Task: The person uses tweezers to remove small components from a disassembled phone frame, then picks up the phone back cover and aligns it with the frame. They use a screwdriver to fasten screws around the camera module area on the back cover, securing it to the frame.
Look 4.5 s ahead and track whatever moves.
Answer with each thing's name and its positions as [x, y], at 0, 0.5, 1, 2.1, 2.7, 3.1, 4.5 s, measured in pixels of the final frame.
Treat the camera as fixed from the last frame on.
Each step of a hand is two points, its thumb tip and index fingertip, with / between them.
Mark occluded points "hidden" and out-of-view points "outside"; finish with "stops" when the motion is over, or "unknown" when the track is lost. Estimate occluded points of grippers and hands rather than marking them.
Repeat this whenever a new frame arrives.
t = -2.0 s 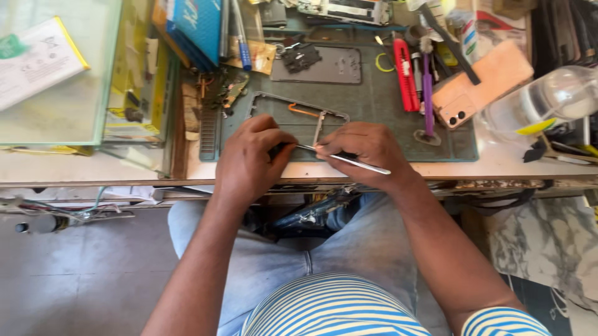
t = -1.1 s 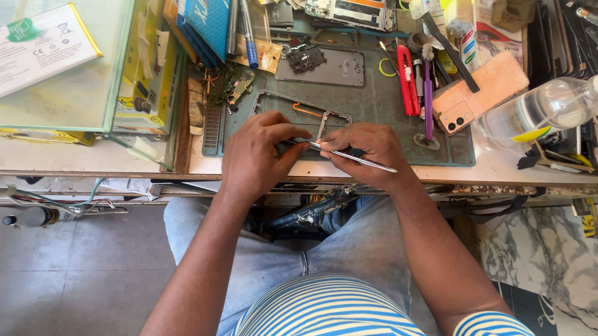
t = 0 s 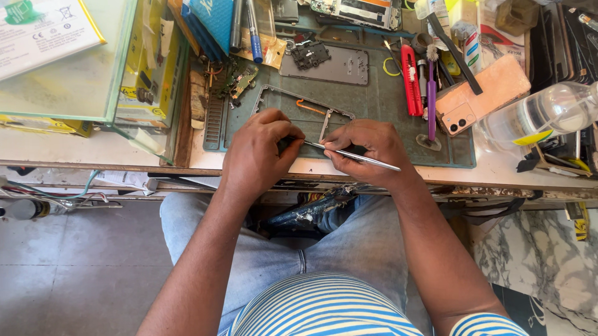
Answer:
silver metal tweezers: [356, 157] [357, 155] [357, 158] [358, 151] [375, 140] [372, 154] [373, 198]
left hand: [298, 142]/[298, 137] [299, 143]/[298, 138] [300, 143]/[298, 138] [307, 140]/[309, 134] [309, 162]/[303, 153] [314, 173]/[307, 169] [323, 211]/[317, 201]
right hand: [328, 153]/[336, 148] [326, 152]/[333, 145] [329, 155]/[335, 147] [327, 152]/[331, 138] [348, 145]/[349, 138] [345, 166]/[346, 156] [347, 204]/[347, 194]

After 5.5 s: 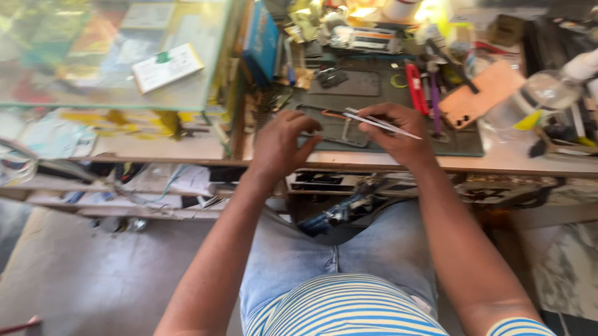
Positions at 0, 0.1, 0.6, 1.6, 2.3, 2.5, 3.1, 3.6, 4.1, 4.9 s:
silver metal tweezers: [382, 124] [381, 130] [391, 141] [403, 139] [401, 160] [404, 165] [402, 169] [402, 167] [404, 168] [397, 167]
grey phone frame with orange flex cable: [333, 126] [333, 126] [338, 128] [341, 131] [345, 136] stops
left hand: [319, 141]/[317, 133] [317, 136]/[314, 126] [329, 144]/[327, 141] [332, 151]/[333, 148] [332, 165]/[333, 161] [333, 168]/[334, 166] [337, 169]/[335, 168] [336, 168]/[333, 165] [338, 168]/[337, 166] [331, 167]/[330, 165]
right hand: [363, 129]/[364, 116] [362, 133]/[362, 122] [370, 145]/[370, 136] [380, 146]/[378, 137] [373, 168]/[380, 161] [375, 174]/[383, 167] [373, 174]/[382, 169] [373, 173]/[383, 167] [374, 173]/[384, 166] [368, 171]/[378, 165]

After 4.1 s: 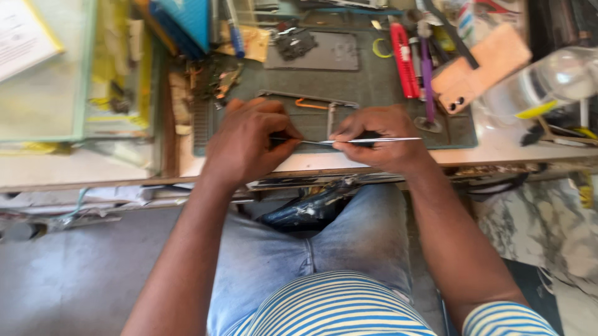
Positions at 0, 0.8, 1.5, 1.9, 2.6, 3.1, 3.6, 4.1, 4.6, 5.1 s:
silver metal tweezers: [373, 140] [365, 139] [363, 140] [366, 142] [357, 152] [352, 145] [355, 144] [355, 141] [357, 140] [362, 137]
grey phone frame with orange flex cable: [307, 119] [304, 117] [304, 116] [305, 116] [303, 117] [300, 114] [298, 108] stops
left hand: [297, 144]/[297, 141] [289, 143]/[288, 140] [291, 144]/[288, 141] [292, 144]/[289, 141] [288, 143]/[286, 141] [287, 138]/[286, 131] [299, 129]/[304, 124] [303, 122]/[307, 119] [305, 124]/[301, 119] [298, 118]/[299, 114]
right hand: [339, 147]/[350, 138] [333, 146]/[344, 139] [330, 147]/[340, 140] [331, 145]/[344, 140] [322, 151]/[333, 147] [321, 143]/[327, 137] [321, 141]/[326, 134] [321, 138]/[327, 130] [323, 137]/[330, 129] [328, 135]/[335, 127]

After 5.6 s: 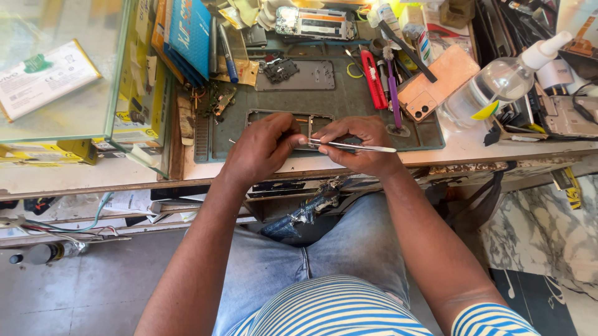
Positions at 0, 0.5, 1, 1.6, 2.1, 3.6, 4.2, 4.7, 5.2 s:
silver metal tweezers: [353, 146] [361, 132] [424, 111] [200, 40] [329, 69] [352, 134] [361, 141] [362, 148] [358, 152]
grey phone frame with orange flex cable: [291, 131] [291, 130] [294, 130] [294, 129] [294, 128] [300, 133] [304, 136] stops
purple toothbrush: [393, 91] [393, 91] [400, 81] [130, 21] hidden hidden hidden hidden hidden
left hand: [301, 138]/[289, 136] [292, 133]/[287, 135] [310, 145]/[297, 143] [299, 143]/[293, 132] [300, 129]/[299, 127] [288, 153]/[287, 148] [289, 158]/[290, 153] stops
right hand: [323, 150]/[326, 141] [336, 130]/[336, 124] [401, 100]/[409, 98] [153, 43]/[171, 35] [308, 69]/[298, 54] [329, 147]/[329, 139] [337, 153]/[340, 147] [338, 158]/[346, 153] [332, 161]/[342, 156]

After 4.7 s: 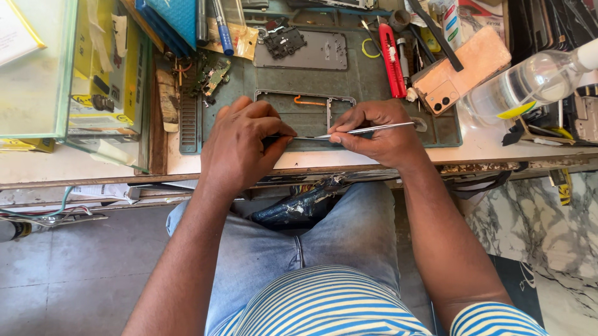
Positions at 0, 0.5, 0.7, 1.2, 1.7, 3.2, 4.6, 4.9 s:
silver metal tweezers: [365, 130] [361, 134] [358, 130] [361, 125] [355, 133] [359, 119] stops
left hand: [286, 142]/[288, 135] [284, 141]/[287, 136] [282, 141]/[285, 135] [283, 139]/[284, 133] [281, 141]/[283, 135] [280, 132]/[278, 124] [160, 117]/[150, 99] [162, 117]/[150, 99]
right hand: [337, 140]/[347, 134] [332, 142]/[343, 138] [331, 140]/[339, 135] [334, 136]/[340, 132] [326, 143]/[338, 137] [325, 126]/[331, 118] [325, 116]/[333, 111] [325, 119]/[334, 112]

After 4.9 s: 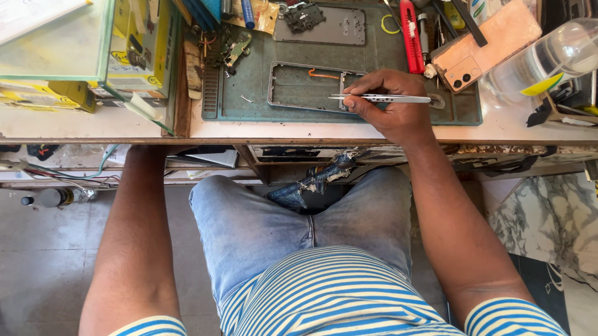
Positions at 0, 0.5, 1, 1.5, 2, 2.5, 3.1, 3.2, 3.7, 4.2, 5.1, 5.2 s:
silver metal tweezers: [381, 98] [383, 94] [384, 88] [386, 84] [386, 86] [381, 97] [380, 99] [379, 99] [378, 99] [388, 103] [384, 115] [380, 118]
left hand: [192, 100]/[182, 82] [197, 105]/[186, 85] [203, 113]/[192, 91] [208, 114]/[195, 89] [211, 125]/[195, 96] [296, 129]/[294, 120] [319, 99]/[318, 97] [321, 100]/[324, 95] [320, 102]/[322, 98] [326, 129]/[303, 128] [329, 140]/[329, 139] [326, 143]/[324, 144]
right hand: [346, 102]/[356, 96] [349, 95]/[358, 91] [350, 90]/[359, 85] [352, 84]/[361, 80] [353, 88]/[363, 80] [348, 103]/[354, 94] [345, 105]/[352, 98] [345, 105]/[350, 98] [343, 105]/[348, 98] [355, 118]/[364, 110] [362, 140]/[365, 122] [359, 142]/[361, 126]

